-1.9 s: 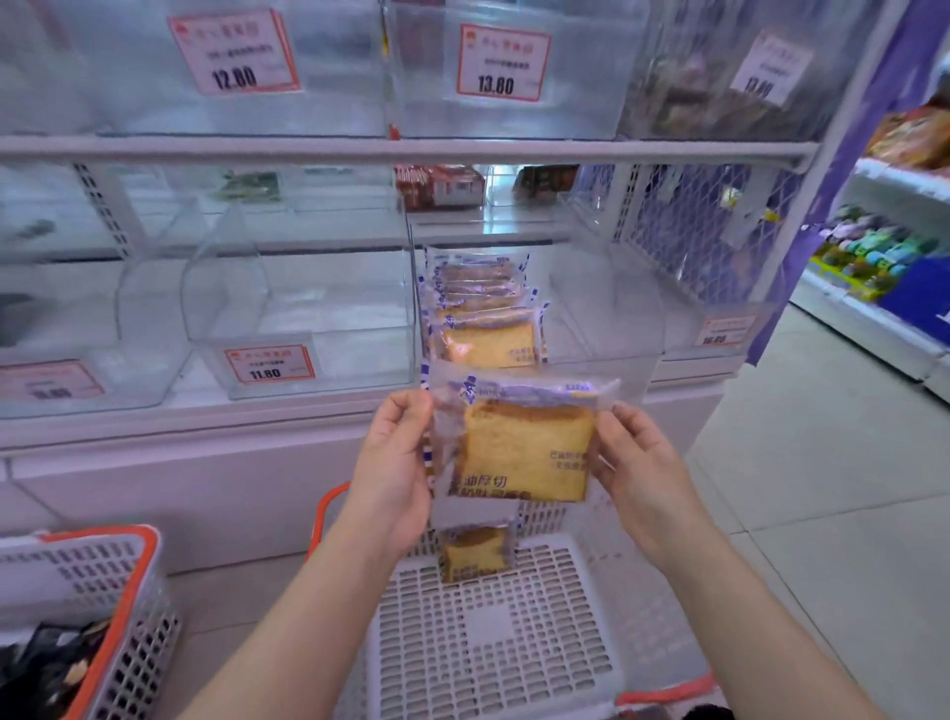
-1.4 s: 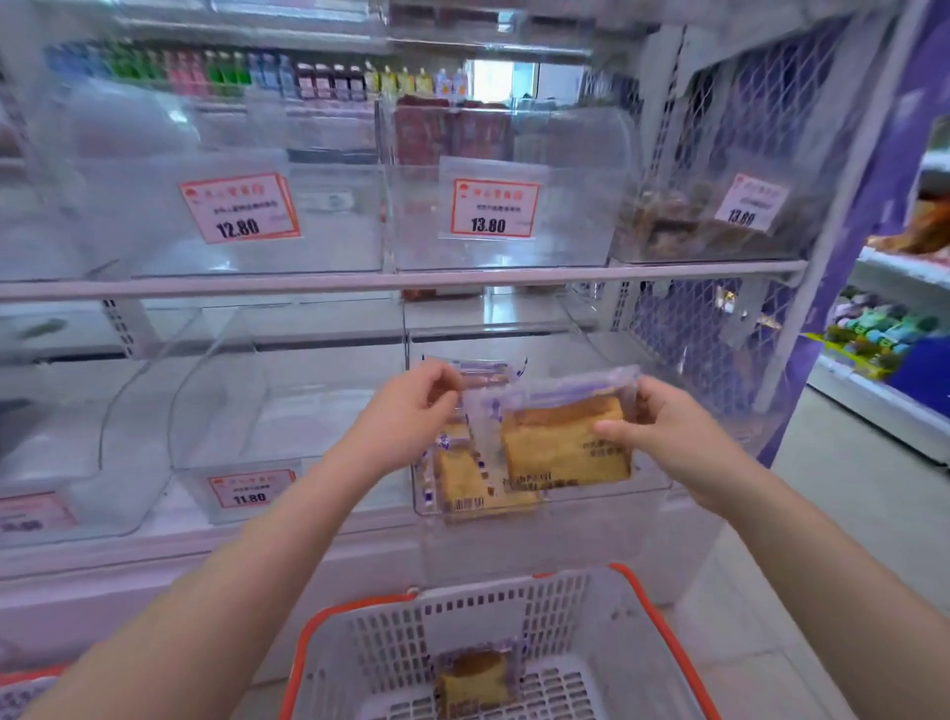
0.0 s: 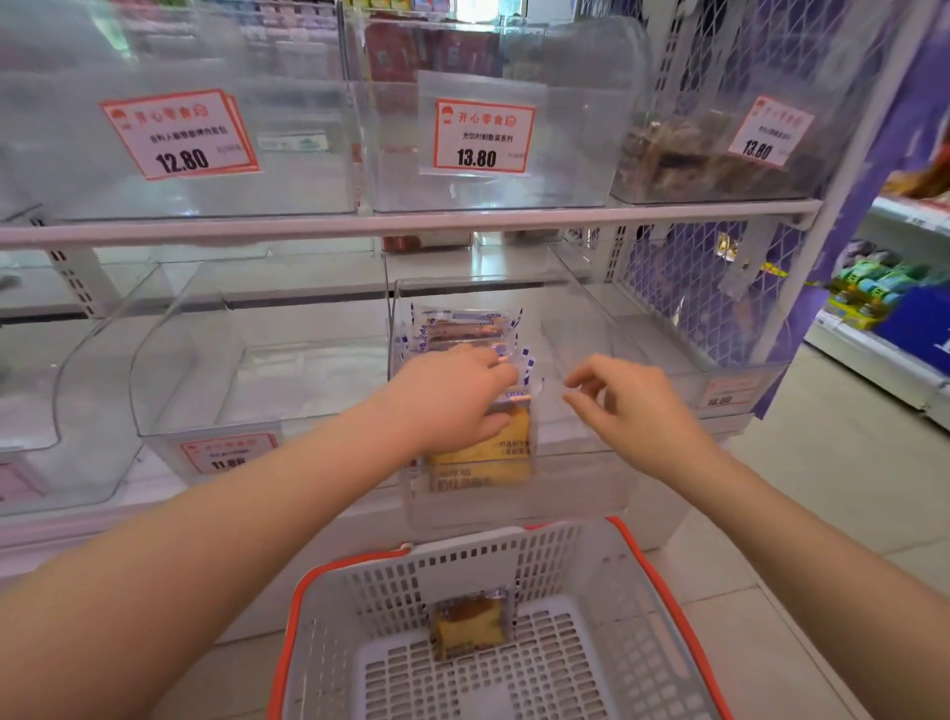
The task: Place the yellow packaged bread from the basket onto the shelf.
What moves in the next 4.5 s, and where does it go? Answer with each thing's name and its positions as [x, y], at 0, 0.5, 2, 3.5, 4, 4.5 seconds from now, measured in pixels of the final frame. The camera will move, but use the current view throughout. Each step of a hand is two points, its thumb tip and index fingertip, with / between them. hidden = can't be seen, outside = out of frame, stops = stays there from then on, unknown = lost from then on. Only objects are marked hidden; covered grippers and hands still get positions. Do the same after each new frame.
yellow packaged bread slice: [471, 624] [471, 624] [456, 659] [572, 400] [506, 457] [469, 471]
left hand: [511, 409]/[511, 373] [416, 656]/[416, 638] [424, 656]/[418, 626] [468, 421]/[464, 401] [503, 422]/[495, 385] [462, 465]/[513, 377]
right hand: [562, 392]/[564, 385] [552, 677]/[553, 668] [512, 620]/[499, 605] [610, 392]/[599, 381] [536, 457]/[550, 445] [517, 478]/[506, 460]

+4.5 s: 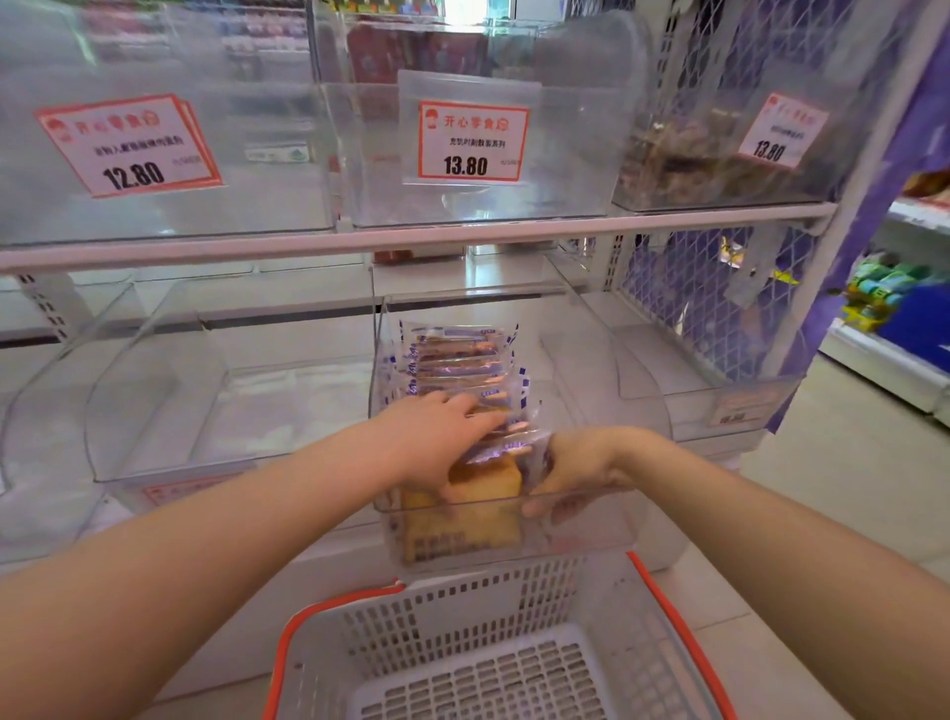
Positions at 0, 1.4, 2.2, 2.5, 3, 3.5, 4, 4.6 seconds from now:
yellow packaged bread slice: [466, 505] [457, 428] stops
clear plastic bin without price tag: [508, 438] [519, 431] [498, 365] [499, 376] [490, 381] stops
white basket with orange handles: [490, 653] [490, 653] [490, 653] [490, 653] [490, 653] outside outside [830, 662]
left hand: [458, 501]/[512, 402] [430, 553]/[428, 509] [424, 413]/[433, 399] [420, 432]/[438, 418] [329, 667]/[337, 644] outside outside outside
right hand: [519, 515]/[507, 495] [564, 495]/[534, 475] [530, 395]/[522, 395] [532, 416]/[526, 413] [440, 641]/[432, 626] outside outside outside

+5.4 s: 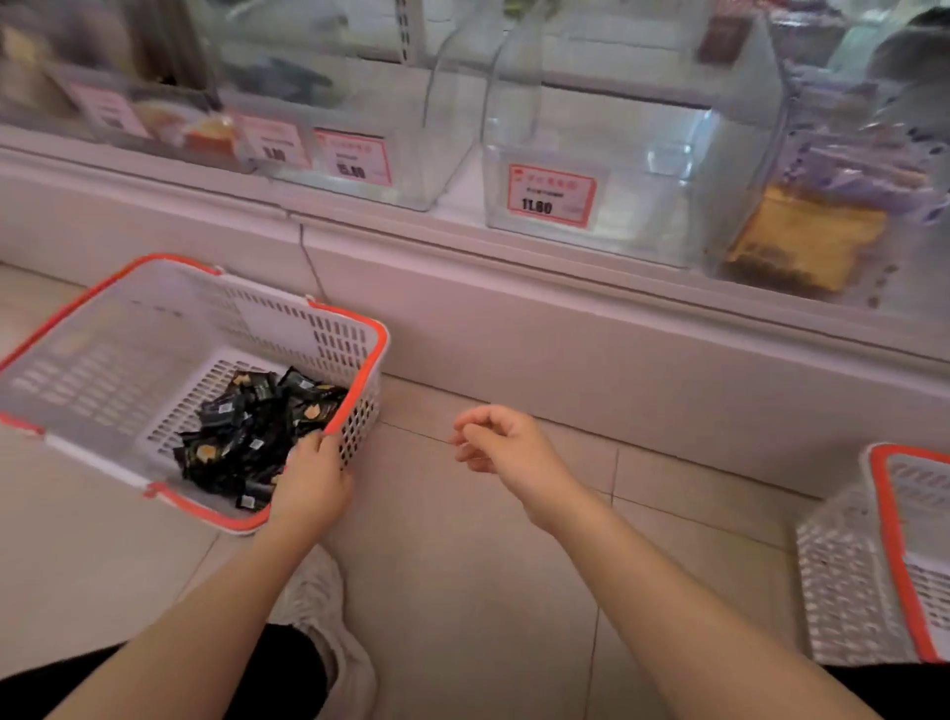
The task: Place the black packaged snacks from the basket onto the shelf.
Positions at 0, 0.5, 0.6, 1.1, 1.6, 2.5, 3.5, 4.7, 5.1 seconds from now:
white basket with orange handles: [200, 389] [243, 403] [273, 415] [388, 452] [415, 456] [593, 491] [667, 523] [672, 504] [672, 504]
clear plastic bin with 11.80 price tag: [623, 148] [623, 148] [623, 148] [623, 148] [623, 148] [623, 148] [623, 148] [596, 165] [590, 189]
left hand: [336, 472]/[333, 443] [376, 457]/[366, 459] [418, 469]/[402, 471] [534, 551]/[529, 529] [375, 613]/[398, 561] [606, 648]/[584, 607] [513, 599]/[511, 564] [574, 186]/[560, 142] [536, 240]/[546, 199]
right hand: [467, 433]/[454, 431] [413, 432]/[410, 435] [421, 421]/[426, 422] [577, 501]/[576, 483] [435, 604]/[452, 582] [708, 676]/[692, 638] [595, 617]/[600, 606] [678, 182]/[680, 168] [698, 256]/[687, 219]

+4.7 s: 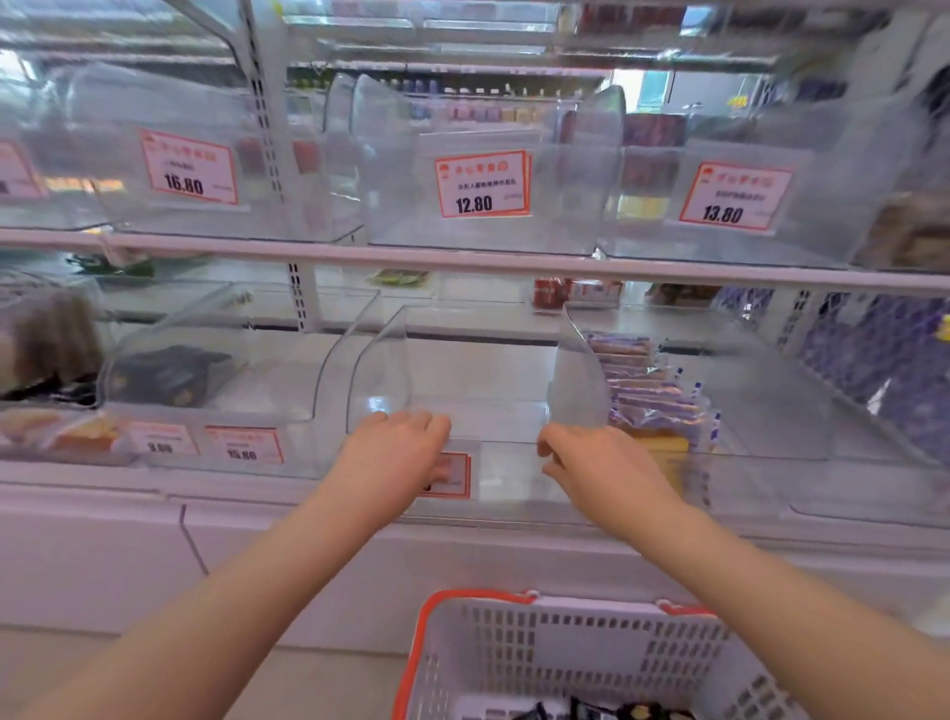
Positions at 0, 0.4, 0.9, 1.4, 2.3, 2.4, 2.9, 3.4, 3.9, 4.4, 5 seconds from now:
clear plastic bin with 11.80 price tag: [475, 416] [477, 446] [467, 444] stops
bunch of black snack packets: hidden hidden hidden hidden outside outside outside outside outside [617, 673] [611, 670]
left hand: [455, 459]/[437, 425] [427, 522]/[430, 485] outside outside outside outside outside outside outside [592, 634]/[555, 592] [576, 632]/[595, 605]
right hand: [535, 451]/[534, 437] [566, 516]/[549, 487] outside outside outside outside outside outside outside [646, 692]/[625, 659] [625, 662]/[610, 633]

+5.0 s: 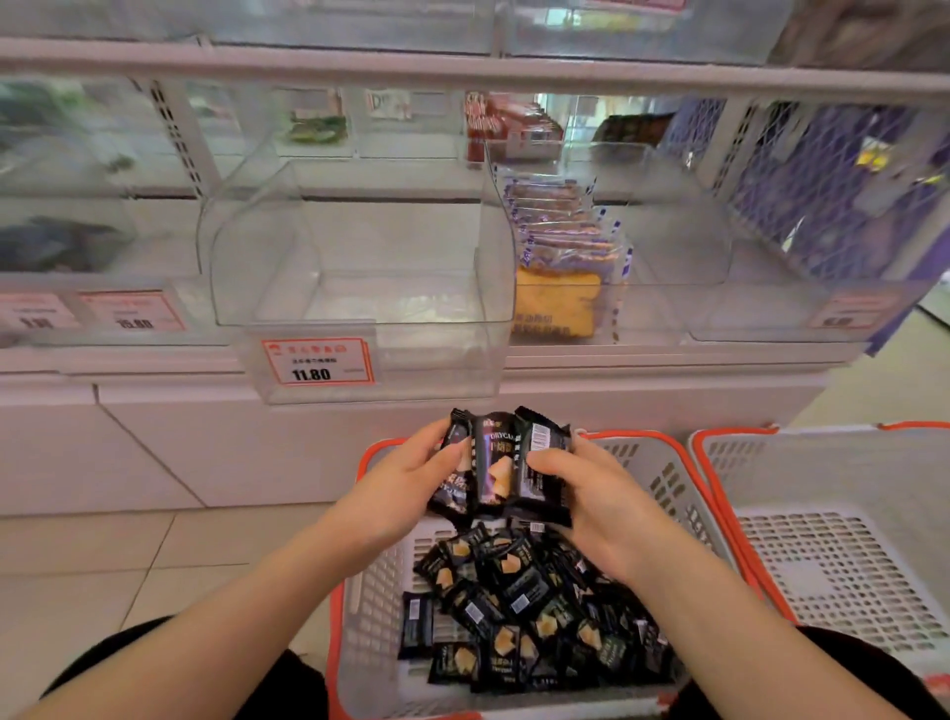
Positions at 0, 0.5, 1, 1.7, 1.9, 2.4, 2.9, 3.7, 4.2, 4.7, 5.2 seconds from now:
bunch of black snack packets: [502, 466] [501, 483] [475, 470] [485, 484] [488, 483] [464, 446] [397, 272] [365, 300] [370, 288] [364, 274] [355, 282]
left hand: [471, 440]/[489, 418] [501, 402]/[524, 431] [484, 417]/[503, 416] [463, 417]/[481, 456] [488, 474]/[484, 442] [453, 476]/[425, 370] [207, 196]/[193, 166] [260, 208]/[268, 201] [251, 206]/[268, 202] [229, 178]/[261, 184] [506, 470]/[500, 462]
right hand: [515, 459]/[504, 440] [516, 471]/[492, 440] [521, 433]/[499, 404] [489, 499]/[491, 447] [472, 529]/[484, 469] [423, 532]/[417, 385] [311, 277]/[370, 237] [303, 302]/[332, 261] [310, 289]/[353, 264] [294, 256]/[314, 256] [547, 491]/[547, 500]

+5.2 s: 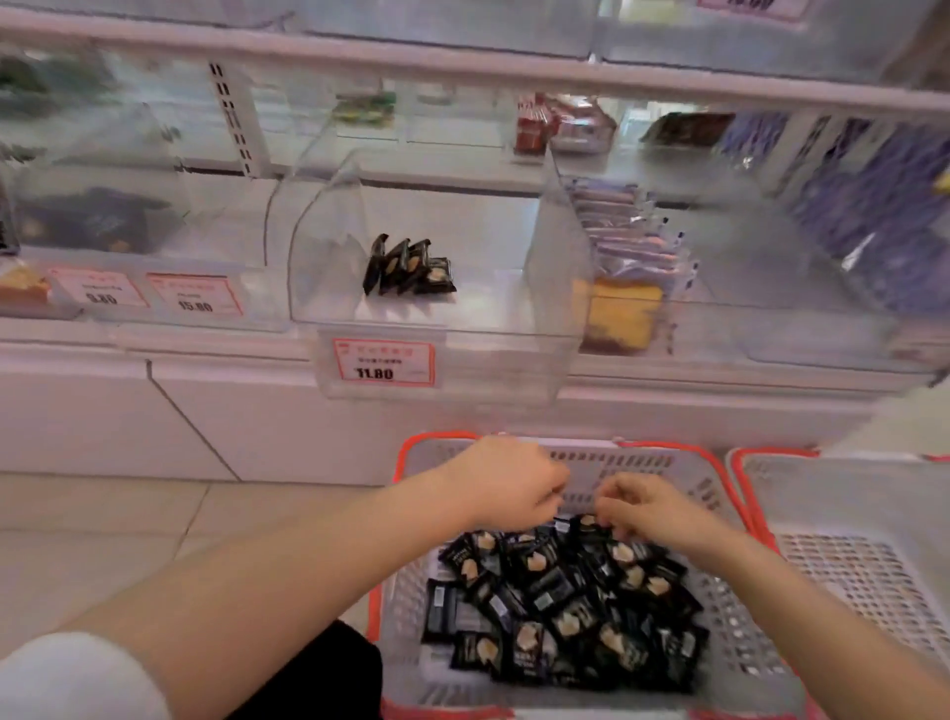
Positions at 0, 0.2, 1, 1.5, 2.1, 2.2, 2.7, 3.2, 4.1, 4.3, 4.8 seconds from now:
bunch of black snack packets: hidden hidden hidden [545, 555] [509, 573] [496, 575] [477, 564] [541, 516] [572, 494] [602, 433] [500, 228]
left hand: [562, 484]/[553, 474] [546, 543]/[535, 535] [540, 553]/[528, 528] [549, 556]/[533, 540] [522, 578]/[510, 561] [505, 576]/[494, 563] [483, 562]/[470, 555] [511, 507]/[539, 511] [556, 513]/[576, 460] [613, 445]/[622, 401] [480, 206]/[467, 256]
right hand: [594, 503]/[594, 513] [615, 564]/[626, 581] [638, 563]/[626, 533] [588, 587]/[595, 556] [533, 573]/[535, 540] [550, 568]/[539, 544] [561, 586]/[549, 563] [588, 537]/[577, 504] [571, 509]/[561, 470] [588, 446]/[570, 427] [488, 213]/[490, 215]

